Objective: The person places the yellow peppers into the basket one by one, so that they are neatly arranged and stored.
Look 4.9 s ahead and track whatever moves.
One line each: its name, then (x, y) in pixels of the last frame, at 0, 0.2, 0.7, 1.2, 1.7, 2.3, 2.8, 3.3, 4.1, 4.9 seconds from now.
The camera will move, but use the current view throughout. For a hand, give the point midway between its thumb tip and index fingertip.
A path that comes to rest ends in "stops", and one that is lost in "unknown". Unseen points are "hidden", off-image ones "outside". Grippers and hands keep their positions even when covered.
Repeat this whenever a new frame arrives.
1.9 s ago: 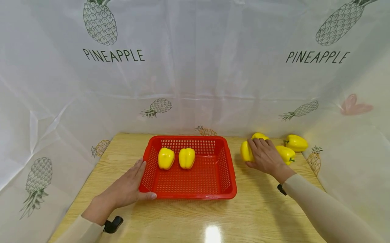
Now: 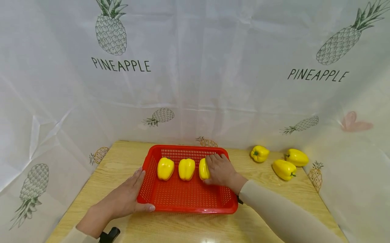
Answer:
right hand: (207, 171) (206, 172) (206, 173) (206, 172) (205, 170) (208, 165) (224, 156) (249, 153) (285, 164) (288, 173)

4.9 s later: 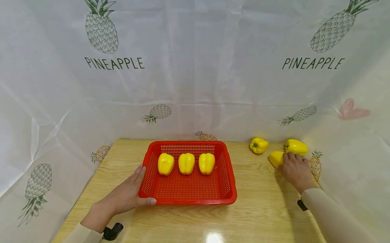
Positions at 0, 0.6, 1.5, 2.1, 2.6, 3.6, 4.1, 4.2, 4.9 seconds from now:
yellow bell pepper: (280, 160) (269, 165) (269, 164) (268, 164) (267, 164) (256, 154) (238, 146) (232, 145) (181, 155)
right hand: (287, 164) (277, 166) (273, 164) (270, 166) (270, 168) (260, 157) (241, 149) (234, 149) (182, 159)

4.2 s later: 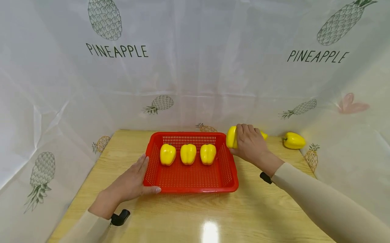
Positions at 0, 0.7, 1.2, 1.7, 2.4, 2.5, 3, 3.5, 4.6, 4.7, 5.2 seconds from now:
yellow bell pepper: (235, 137) (184, 146) (168, 159) (163, 169) (161, 173) (161, 172) (160, 174) stops
right hand: (236, 141) (185, 150) (169, 164) (165, 173) (160, 176) (160, 176) (159, 177) (163, 166) (224, 134) (233, 133) (255, 135)

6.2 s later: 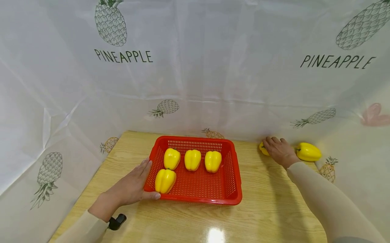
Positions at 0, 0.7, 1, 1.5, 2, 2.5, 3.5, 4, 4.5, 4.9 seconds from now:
yellow bell pepper: (268, 147) (272, 150) (272, 151) (270, 162) (271, 167) (272, 167) (267, 168) (266, 161) (264, 154) (250, 145)
right hand: (272, 147) (277, 151) (277, 153) (271, 164) (273, 163) (278, 168) (273, 171) (272, 165) (267, 157) (252, 149)

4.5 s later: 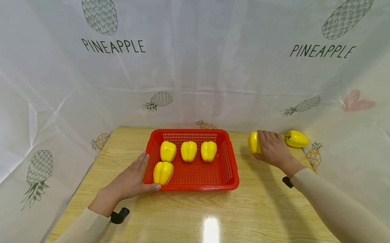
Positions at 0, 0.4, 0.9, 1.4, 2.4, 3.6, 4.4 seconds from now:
yellow bell pepper: (256, 142) (244, 134) (207, 148) (197, 161) (189, 170) (189, 172) (191, 174)
right hand: (260, 145) (246, 138) (209, 151) (198, 164) (189, 174) (187, 174) (192, 166)

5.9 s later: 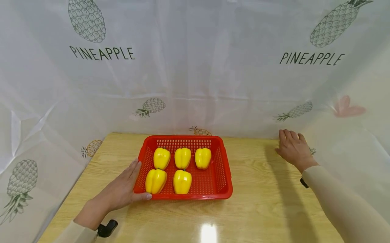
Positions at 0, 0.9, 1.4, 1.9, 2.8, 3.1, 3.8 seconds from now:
yellow bell pepper: hidden (290, 144) (289, 144) (289, 145) (286, 153) (279, 156) (263, 162)
right hand: (283, 143) (294, 145) (296, 149) (294, 150) (289, 155) (284, 160) (266, 166)

